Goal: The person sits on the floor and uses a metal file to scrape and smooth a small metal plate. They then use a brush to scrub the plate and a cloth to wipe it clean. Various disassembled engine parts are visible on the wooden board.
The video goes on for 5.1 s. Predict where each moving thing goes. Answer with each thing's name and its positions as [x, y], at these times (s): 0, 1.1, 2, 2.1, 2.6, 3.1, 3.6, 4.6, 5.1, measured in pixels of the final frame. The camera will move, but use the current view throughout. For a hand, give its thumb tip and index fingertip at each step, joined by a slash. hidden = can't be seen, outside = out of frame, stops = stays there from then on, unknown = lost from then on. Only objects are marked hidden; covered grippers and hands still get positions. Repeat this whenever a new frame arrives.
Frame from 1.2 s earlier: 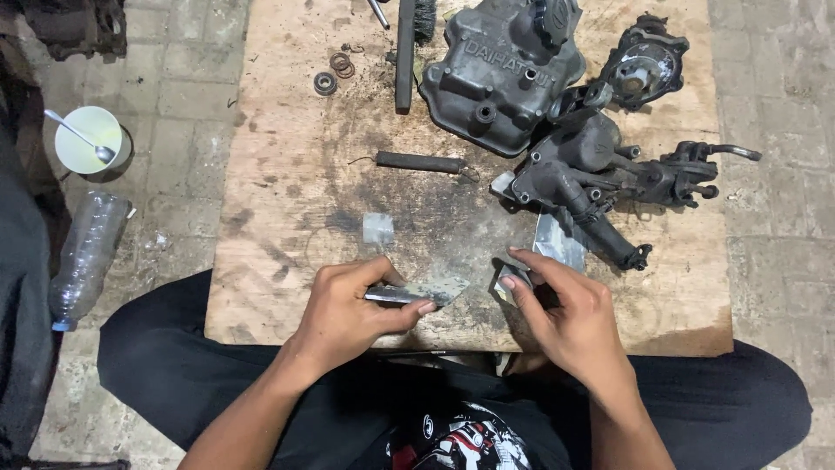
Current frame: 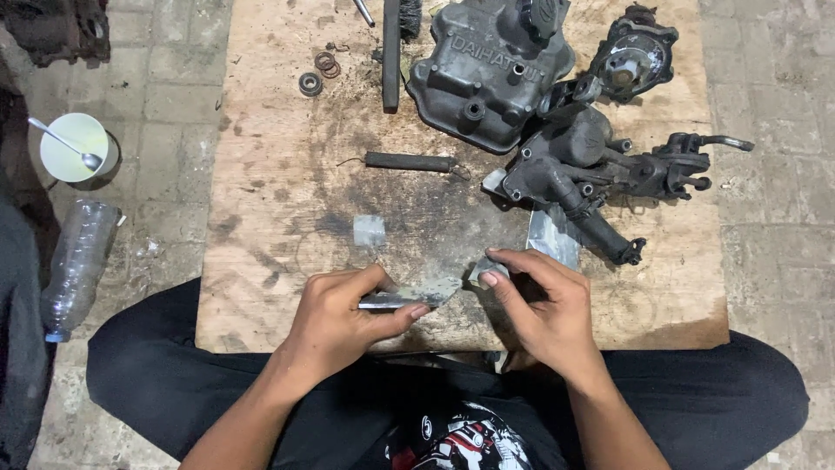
flat metal plate with holes: [402, 300] [418, 319] [411, 319] [417, 322] [416, 316] [418, 306] [393, 289] stops
small folded sandpaper piece: [485, 272] hidden hidden hidden [412, 196] stops
large gray sandpaper sheet: [553, 240] [553, 240] [553, 240] [553, 240] [553, 240] [553, 240] [561, 261] [540, 285] [521, 283]
small steel ruler: hidden [543, 271] [543, 271] [543, 271] [543, 271] [543, 271] [548, 276] [513, 280] [494, 272]
left hand: [424, 312]/[390, 301] [432, 349]/[402, 331] [422, 336]/[395, 326] [431, 342]/[389, 334] [421, 329]/[384, 331] [420, 336]/[401, 286] [506, 333]/[499, 305] [487, 323]/[479, 303] [483, 310]/[483, 293]
right hand: [487, 273]/[487, 257] [447, 289]/[428, 281] [444, 295]/[423, 298] [454, 283]/[437, 274] [449, 251]/[454, 204] [534, 300]/[576, 269] [554, 300]/[565, 271] [516, 306]/[523, 299] [507, 296]/[513, 292]

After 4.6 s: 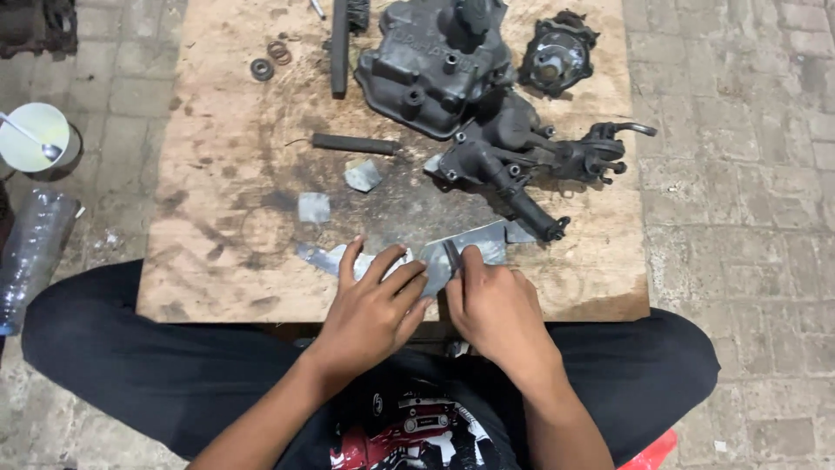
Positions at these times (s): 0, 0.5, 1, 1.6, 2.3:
large gray sandpaper sheet: [467, 253] [458, 248] [460, 257] [446, 300] [439, 291]
small steel ruler: [453, 256] [439, 251] [462, 288] [466, 216] [473, 221]
left hand: [429, 297]/[424, 279] [426, 285]/[427, 271] [431, 292]/[429, 270] [403, 331]/[421, 295] [426, 327]/[422, 311]
right hand: [458, 282]/[467, 278] [452, 274]/[460, 272] [478, 326]/[485, 306] [476, 222]/[500, 224] [459, 306]/[466, 297]

